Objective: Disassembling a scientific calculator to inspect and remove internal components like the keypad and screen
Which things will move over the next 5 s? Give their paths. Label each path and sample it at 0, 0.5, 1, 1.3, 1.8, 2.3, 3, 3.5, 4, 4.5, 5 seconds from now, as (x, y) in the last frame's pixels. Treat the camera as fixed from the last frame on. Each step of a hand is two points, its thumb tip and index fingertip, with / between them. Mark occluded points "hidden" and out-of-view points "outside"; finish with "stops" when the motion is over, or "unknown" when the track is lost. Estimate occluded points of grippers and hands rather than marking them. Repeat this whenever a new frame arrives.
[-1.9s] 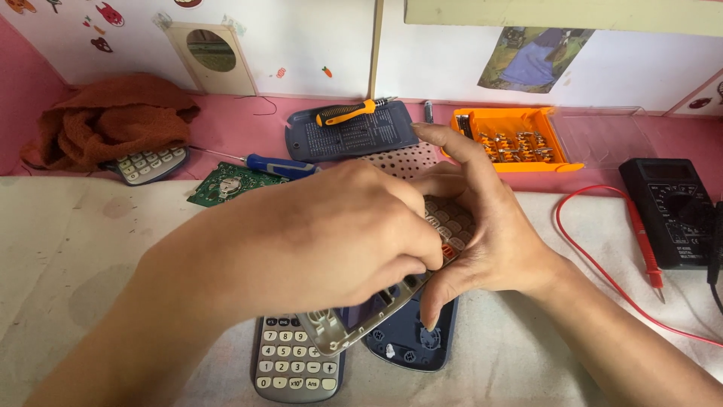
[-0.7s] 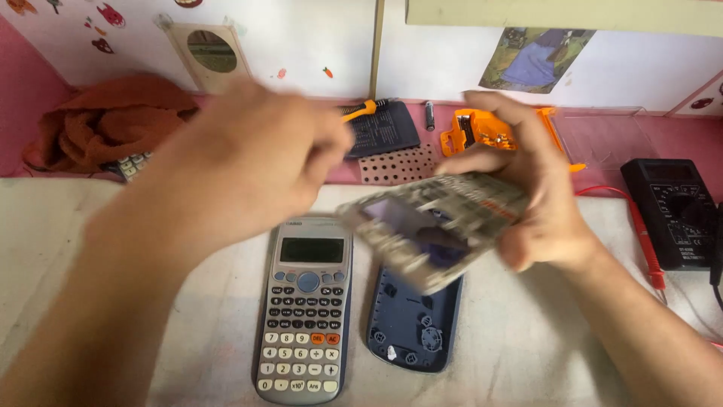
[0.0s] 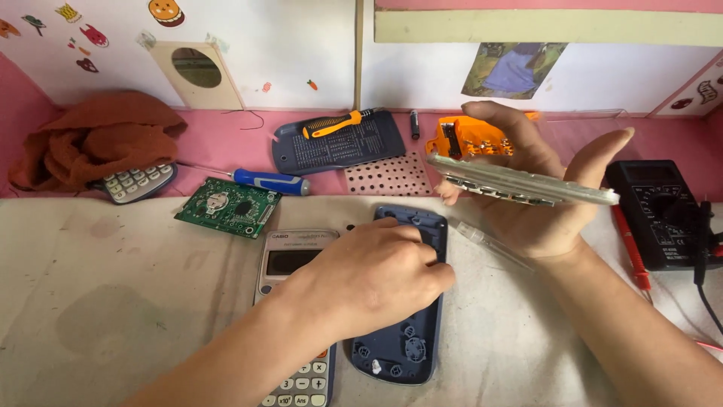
silver calculator front housing with keypad: (517, 183) (514, 180) (521, 172) (522, 174) (512, 175) (502, 178) (469, 231) (471, 292) (481, 220) (506, 177) (522, 168)
small black calculator key: hidden hidden (464, 339) (467, 361) hidden hidden hidden hidden hidden hidden hidden
left hand: (414, 282)/(408, 283) (367, 262)/(395, 271) (462, 343)/(480, 312) (460, 382)/(489, 323) (363, 243)/(382, 228) (364, 223)/(369, 204) (413, 214)/(432, 221) (417, 255)/(446, 261) (393, 222)/(447, 224) (383, 234)/(398, 219) (404, 266)/(392, 275)
right hand: (624, 139)/(468, 108) (610, 135)/(464, 115) (614, 128)/(469, 110) (614, 128)/(470, 108) (548, 172)/(466, 117) (531, 179)/(469, 119) (503, 168)/(360, 238) (499, 171)/(364, 187) (524, 160)/(385, 157) (545, 171)/(442, 117) (583, 136)/(458, 112)

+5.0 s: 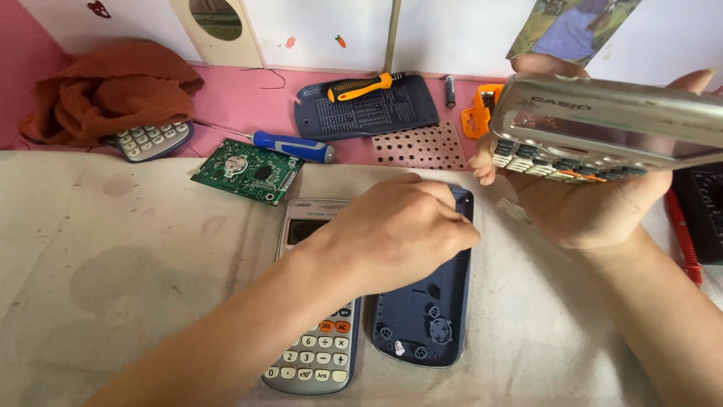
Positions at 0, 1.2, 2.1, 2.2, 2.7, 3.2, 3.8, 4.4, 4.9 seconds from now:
silver calculator front housing with keypad: (601, 133) (612, 125) (535, 187) (522, 193) (497, 202) (517, 216) (559, 162) (516, 175) (503, 175)
left hand: (432, 244)/(421, 252) (530, 344)/(533, 325) (406, 155)/(426, 144) (403, 157)/(424, 147) (409, 176)/(424, 164) (443, 172)/(461, 162) (445, 159)/(456, 166) (414, 172)/(427, 156) (411, 177)/(423, 166)
right hand: (704, 90)/(521, 67) (709, 78)/(531, 57) (609, 132)/(475, 100) (580, 137)/(465, 112) (529, 169)/(466, 124) (570, 139)/(446, 120) (653, 123)/(484, 88) (533, 157)/(498, 103) (564, 141)/(500, 98)

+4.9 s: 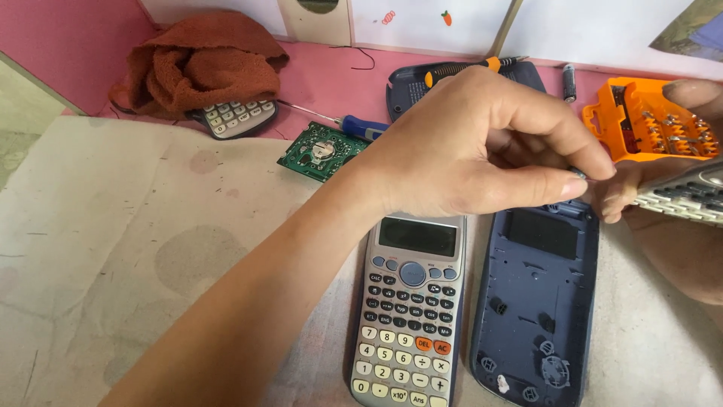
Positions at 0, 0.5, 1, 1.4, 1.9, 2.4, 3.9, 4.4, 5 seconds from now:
silver calculator front housing with keypad: (689, 194) outside outside outside outside outside outside outside outside
left hand: (582, 188)/(606, 176) (643, 169)/(674, 177) (714, 255)/outside (705, 242)/outside (680, 251)/outside (672, 264)/outside (667, 246)/outside (509, 219)/(543, 207) (549, 215)/(556, 210)
right hand: outside/(694, 96) outside/(692, 87) outside/(665, 100) outside/(660, 107) outside/(666, 104) outside/(676, 126) outside/(652, 104) outside/(694, 93) outside

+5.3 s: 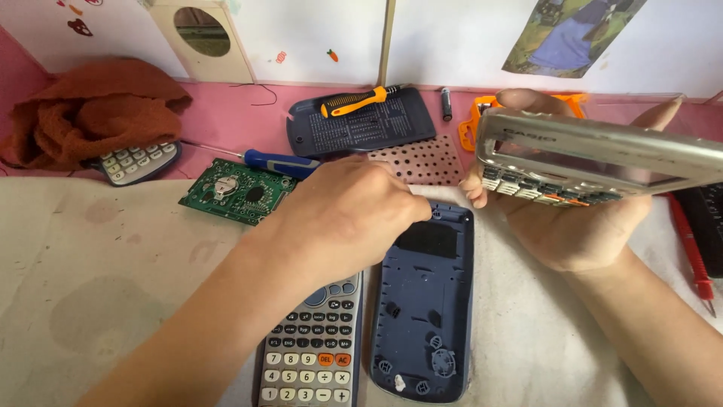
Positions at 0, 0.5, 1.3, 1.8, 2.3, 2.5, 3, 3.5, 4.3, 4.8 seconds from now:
silver calculator front housing with keypad: (582, 161) (585, 160) (570, 160) (546, 183) (429, 332) (423, 331) (433, 312) (446, 302) (514, 178) (524, 171)
small black calculator key: hidden hidden (548, 319) (372, 177) hidden hidden hidden hidden hidden hidden
small black calculator key: (435, 318) (435, 318) (435, 318) (435, 318) hidden hidden hidden hidden hidden (444, 292)
left hand: (380, 213)/(391, 227) (385, 210)/(385, 214) (551, 338)/(576, 314) (439, 219)/(442, 164) (466, 305)/(493, 301) (474, 317)/(489, 320) (455, 283)/(477, 299) (477, 257)/(484, 273) (374, 317)/(393, 326) (440, 306)/(461, 304)
right hand: (673, 125)/(510, 105) (678, 115)/(505, 110) (683, 107)/(505, 94) (665, 110)/(497, 106) (593, 267)/(433, 173) (575, 277)/(436, 166) (590, 243)/(452, 157) (597, 199)/(469, 150) (671, 126)/(514, 103) (674, 116)/(518, 96)

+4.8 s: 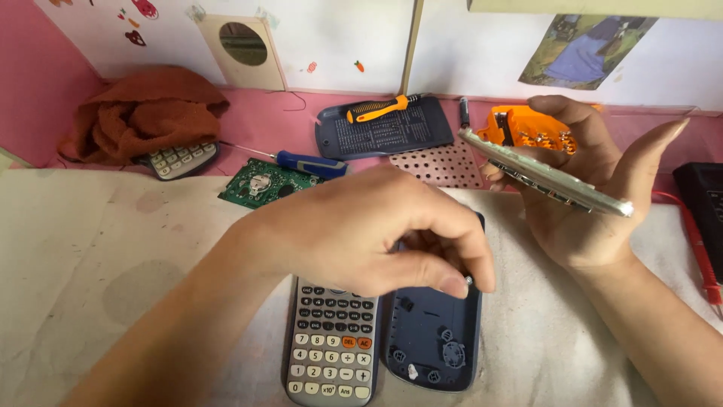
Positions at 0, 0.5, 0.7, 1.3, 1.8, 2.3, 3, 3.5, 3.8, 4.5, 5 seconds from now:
silver calculator front housing with keypad: (542, 175) (557, 174) (587, 169) (565, 198) (579, 173) (576, 170) (553, 173) (564, 172) (572, 172) (580, 169) (568, 170)
small black calculator key: (468, 280) (468, 298) (451, 261) (414, 178) (442, 186) (441, 196) (425, 218) hidden hidden hidden (431, 308)
small black calculator key: (407, 304) (407, 304) (407, 304) (407, 304) (407, 304) (407, 304) (407, 304) (421, 310) (432, 314) (475, 331) (440, 278)
left hand: (465, 290)/(484, 289) (463, 313)/(482, 297) (441, 275)/(457, 255) (421, 190)/(422, 170) (444, 200)/(447, 184) (444, 197)/(467, 212) (427, 234)/(448, 209) (412, 283)/(417, 289) (430, 289)/(435, 304) (460, 342)/(489, 299) (429, 290)/(427, 267)
right hand: (678, 128)/(538, 107) (682, 124)/(540, 103) (701, 126)/(563, 95) (641, 143)/(486, 132) (615, 154)/(491, 130) (623, 156)/(517, 125) (599, 160)/(497, 131) (610, 155)/(488, 132) (614, 159)/(496, 138) (641, 129)/(511, 122) (604, 152)/(496, 157)

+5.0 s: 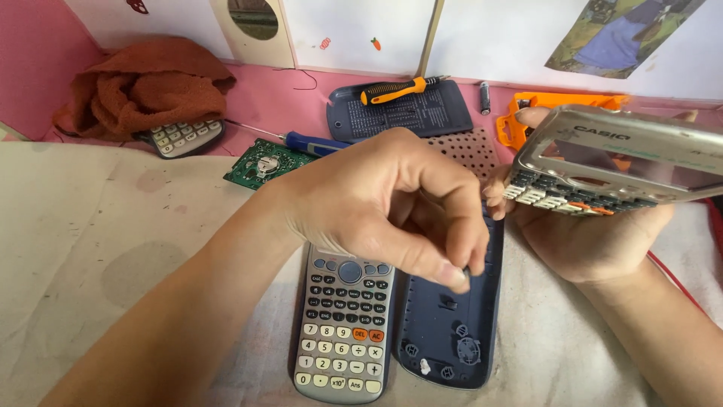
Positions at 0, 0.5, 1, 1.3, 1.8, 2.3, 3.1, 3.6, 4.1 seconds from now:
silver calculator front housing with keypad: (608, 162) (609, 166) (606, 157) (593, 158) (600, 156) (635, 172) (481, 321) (483, 311) (556, 235)
small black calculator key: (465, 274) (450, 262) (441, 255) hidden hidden hidden hidden hidden hidden
left hand: (455, 287)/(455, 263) (439, 260)/(455, 267) (435, 269)/(454, 272) (410, 294)/(421, 308) (497, 346)/(530, 340) (469, 284)/(496, 257) (472, 248)/(510, 236) (455, 235)/(510, 238) (423, 280)/(442, 281)
right hand: (653, 143)/(525, 146) (651, 146)/(522, 125) (671, 150)/(539, 125) (659, 174)/(519, 128) (661, 144)/(523, 115) (712, 122)/(532, 106) (679, 286)/(497, 168) (677, 242)/(506, 156) outside/(549, 115)

